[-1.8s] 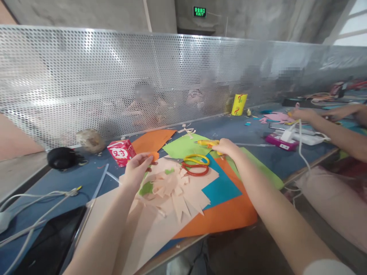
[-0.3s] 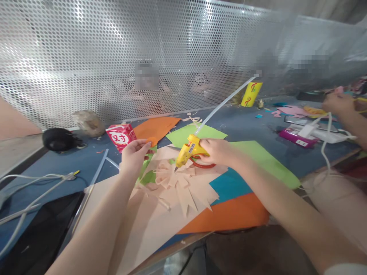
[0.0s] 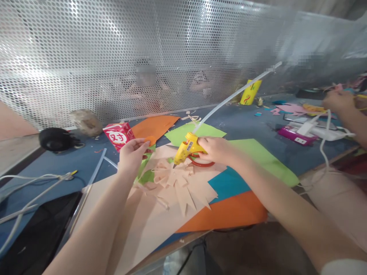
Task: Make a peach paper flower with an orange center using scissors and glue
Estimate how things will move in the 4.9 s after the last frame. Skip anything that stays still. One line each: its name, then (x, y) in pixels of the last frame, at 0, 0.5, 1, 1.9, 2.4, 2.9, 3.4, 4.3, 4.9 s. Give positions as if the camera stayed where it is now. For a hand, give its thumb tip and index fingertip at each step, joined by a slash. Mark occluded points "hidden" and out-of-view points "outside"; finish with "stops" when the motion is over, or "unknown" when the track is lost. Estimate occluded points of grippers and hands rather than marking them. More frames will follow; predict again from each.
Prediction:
yellow hot glue gun: (188, 146) (191, 145) (191, 146) (193, 141) (212, 133) (214, 136) stops
small orange paper circle: (149, 141) (149, 142) (150, 141) (150, 142) (162, 144) (169, 147) (176, 151) (177, 154) (177, 155)
peach paper flower: (174, 176) (174, 176) (174, 176) (174, 176) (174, 176) (174, 176) (174, 176) (174, 173) (176, 162)
left hand: (151, 142)/(148, 142) (151, 142)/(148, 142) (151, 142)/(148, 142) (153, 142)/(149, 142) (161, 144)/(157, 143) (170, 147)/(166, 144) (176, 153)/(172, 150) (170, 165)/(163, 167) (166, 145)/(158, 141)
right hand: (199, 152)/(199, 148) (204, 149)/(202, 145) (204, 151)/(202, 146) (201, 148)/(202, 139) (208, 136)/(211, 136) (175, 147)/(174, 150) (179, 149)/(180, 151) (181, 151)/(183, 153) (180, 152)/(183, 153)

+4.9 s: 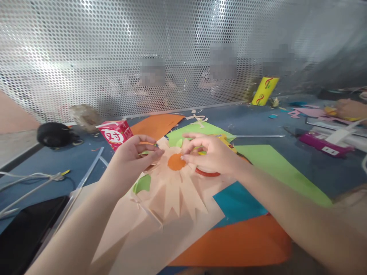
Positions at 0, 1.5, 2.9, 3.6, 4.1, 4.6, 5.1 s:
small orange paper circle: (177, 162) (177, 155) (178, 154) (177, 156) stops
peach paper flower: (175, 170) (176, 163) stops
left hand: (165, 150)/(156, 144) (167, 148)/(154, 146) (174, 152)/(163, 146) (177, 155)/(167, 148) (174, 154)/(168, 148) (177, 156)/(169, 151) (178, 151)/(172, 152)
right hand: (181, 158)/(184, 160) (184, 155)/(188, 157) (183, 154)/(190, 137) (184, 152)/(188, 140) stops

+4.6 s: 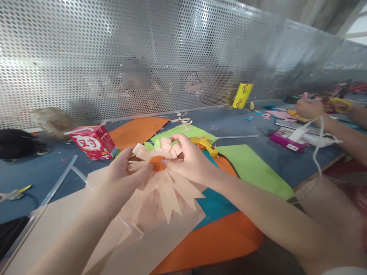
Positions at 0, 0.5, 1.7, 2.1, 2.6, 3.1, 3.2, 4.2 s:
small orange paper circle: (158, 163) (159, 163) (150, 152) (156, 139) (144, 138) (156, 142) (153, 141) (158, 144)
peach paper flower: (159, 170) (161, 170) (153, 159) (157, 146) (145, 147) (157, 150) (154, 149) (159, 151)
left hand: (158, 162)/(150, 157) (158, 157)/(153, 158) (147, 154)/(137, 147) (142, 148)/(139, 149) (132, 146)/(124, 149) (152, 155)/(144, 148) (150, 154)/(139, 150) (144, 151)/(139, 151)
right hand: (167, 162)/(167, 146) (161, 162)/(168, 144) (166, 158)/(168, 145) (169, 149)/(172, 140) (180, 134)/(181, 130) (164, 158)/(177, 156) (163, 156)/(176, 155) (169, 147)/(173, 148)

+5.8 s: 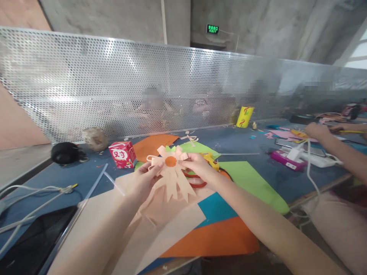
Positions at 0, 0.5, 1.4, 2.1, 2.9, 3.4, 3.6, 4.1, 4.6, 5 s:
small orange paper circle: (170, 161) (180, 150) (177, 162) (181, 152) (178, 151) (176, 163) (178, 168) (175, 169) stops
peach paper flower: (171, 167) (181, 155) (179, 168) (181, 157) (179, 157) (179, 167) (182, 173) (176, 173) stops
red and yellow scissors: (193, 178) (193, 178) (193, 178) (193, 178) (193, 178) (193, 178) (193, 178) (193, 178) (193, 178) (188, 168)
peach sheet with round cutout: (152, 211) (152, 211) (152, 211) (152, 211) (152, 211) (155, 182) (156, 179) (163, 171) (168, 164) (144, 147)
left hand: (163, 163)/(161, 164) (152, 155)/(153, 156) (157, 179)/(158, 174) (163, 178)/(167, 168) (171, 187)/(171, 181) (144, 163)/(147, 163) (155, 159)/(151, 160) (150, 159)/(146, 163) (165, 169)/(161, 162) (152, 156)/(147, 156)
right hand: (176, 161)/(183, 163) (186, 153)/(190, 155) (183, 164)/(187, 160) (186, 156)/(189, 154) (185, 155)/(188, 153) (183, 164)/(186, 161) (182, 159)/(184, 158) (181, 157)/(179, 157) (191, 154)/(176, 155) (182, 166)/(169, 161)

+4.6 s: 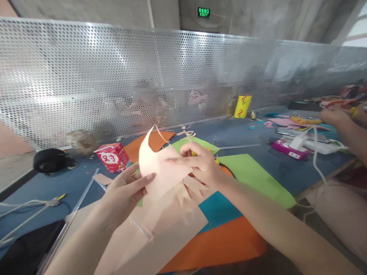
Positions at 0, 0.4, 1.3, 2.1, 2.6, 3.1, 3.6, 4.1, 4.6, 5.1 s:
small orange paper circle: (171, 171) (171, 171) (171, 171) (171, 171) (171, 171) (179, 191) (179, 184) (167, 174) (157, 167) (156, 167)
peach paper flower: (186, 191) (186, 191) (186, 191) (186, 191) (186, 191) (184, 194) (184, 188) (168, 169) (160, 170) (158, 171)
red and yellow scissors: (194, 176) (189, 169) (176, 152) (197, 138) (192, 145) (200, 140) (203, 138) (207, 135) (214, 133) (188, 148)
peach sheet with round cutout: (159, 168) (130, 151) (110, 149) (113, 150) (145, 157) (165, 149) (166, 145) (169, 138) (185, 136) (143, 151)
left hand: (158, 173)/(154, 164) (141, 160)/(137, 160) (124, 160)/(121, 160) (129, 162)/(122, 162) (166, 180)/(163, 179) (180, 202)/(184, 190) (177, 196)/(182, 180) (154, 175)/(160, 169) (144, 178)/(150, 177) (141, 157)/(137, 155)
right hand: (187, 153)/(168, 157) (178, 167)/(162, 163) (196, 157)/(186, 157) (186, 149)/(191, 149) (176, 160)/(187, 155) (183, 151)/(194, 148) (184, 148)/(196, 147) (187, 145)/(198, 142) (192, 138)/(203, 137) (173, 163)/(183, 155)

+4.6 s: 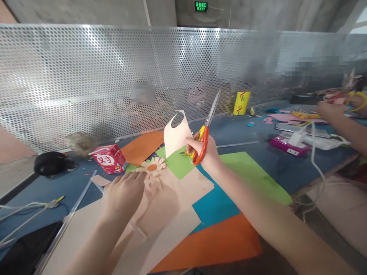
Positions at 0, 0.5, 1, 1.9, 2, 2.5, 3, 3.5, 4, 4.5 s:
yellow hot glue gun: (188, 151) (188, 151) (191, 150) (199, 151) stops
red and yellow scissors: (205, 132) (179, 148) (196, 138) (191, 144) (189, 143) (170, 173) (170, 169) (169, 174) (166, 177) (165, 183)
peach sheet with round cutout: (177, 136) (134, 153) (109, 151) (120, 164) (98, 161) (98, 167) (107, 166) (102, 168) (97, 171) (80, 168)
left hand: (138, 179)/(145, 177) (132, 159)/(128, 157) (114, 161)/(107, 157) (134, 168)/(131, 173) (118, 163)/(115, 168) (123, 164)/(122, 168) (130, 166)/(131, 170) (127, 165)/(128, 171) (127, 168)/(126, 175) (114, 165)/(108, 165)
right hand: (185, 138)/(196, 136) (165, 164)/(176, 156) (188, 148)/(194, 144) (172, 155)/(184, 151) (172, 154)/(183, 152) (158, 185)/(169, 182) (156, 178)/(170, 180) (155, 182)/(168, 185) (154, 189)/(166, 191) (150, 196)/(166, 193)

